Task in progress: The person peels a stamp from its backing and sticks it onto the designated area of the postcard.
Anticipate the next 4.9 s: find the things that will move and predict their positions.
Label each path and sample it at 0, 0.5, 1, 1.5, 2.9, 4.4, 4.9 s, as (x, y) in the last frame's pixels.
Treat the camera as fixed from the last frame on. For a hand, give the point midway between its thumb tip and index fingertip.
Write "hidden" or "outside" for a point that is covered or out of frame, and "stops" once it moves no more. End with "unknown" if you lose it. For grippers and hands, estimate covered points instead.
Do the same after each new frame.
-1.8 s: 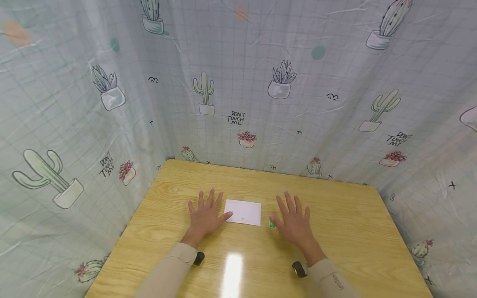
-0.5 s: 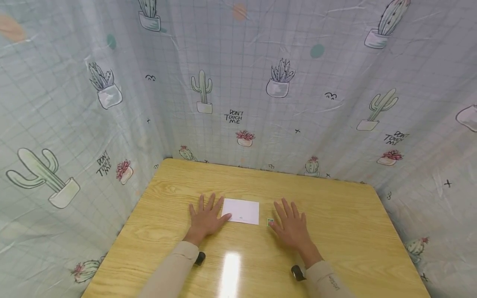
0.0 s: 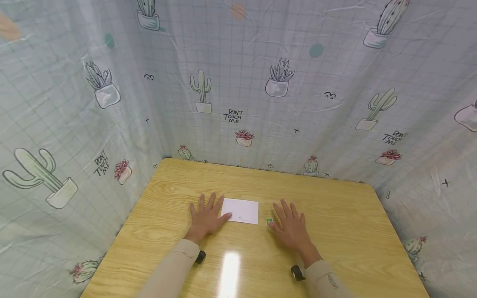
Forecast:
right hand: (271, 214) (270, 217) (270, 219) (269, 222) (265, 222) (267, 220) (270, 220)

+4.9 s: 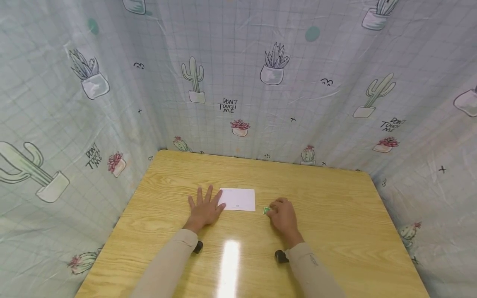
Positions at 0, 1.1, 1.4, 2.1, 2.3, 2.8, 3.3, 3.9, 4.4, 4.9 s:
small green postage stamp: (267, 210) (265, 213) (266, 212) (268, 203) (268, 202) (269, 196) (268, 197) (267, 194) (264, 189) (261, 188)
right hand: (267, 211) (266, 212) (267, 210) (269, 202) (269, 201) (270, 198) (267, 200) (267, 196) (265, 191) (262, 189)

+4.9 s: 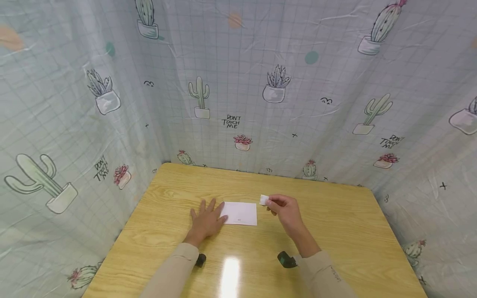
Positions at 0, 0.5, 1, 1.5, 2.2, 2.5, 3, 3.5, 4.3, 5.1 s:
small green postage stamp: (264, 200) (261, 201) (261, 201) (260, 201) (260, 201) (259, 201) (258, 203) (257, 204) (255, 204) (253, 204)
right hand: (264, 202) (262, 202) (261, 203) (261, 203) (260, 203) (260, 203) (259, 205) (258, 204) (255, 206) (253, 209)

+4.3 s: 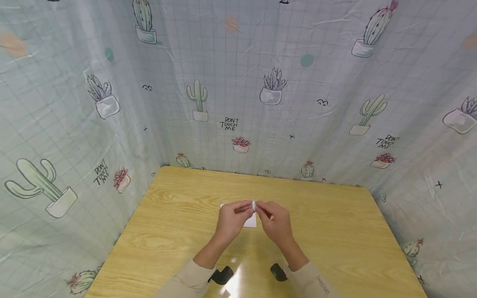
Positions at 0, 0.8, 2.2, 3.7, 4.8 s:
small green postage stamp: (253, 205) (252, 205) (254, 207) (254, 212) (257, 215)

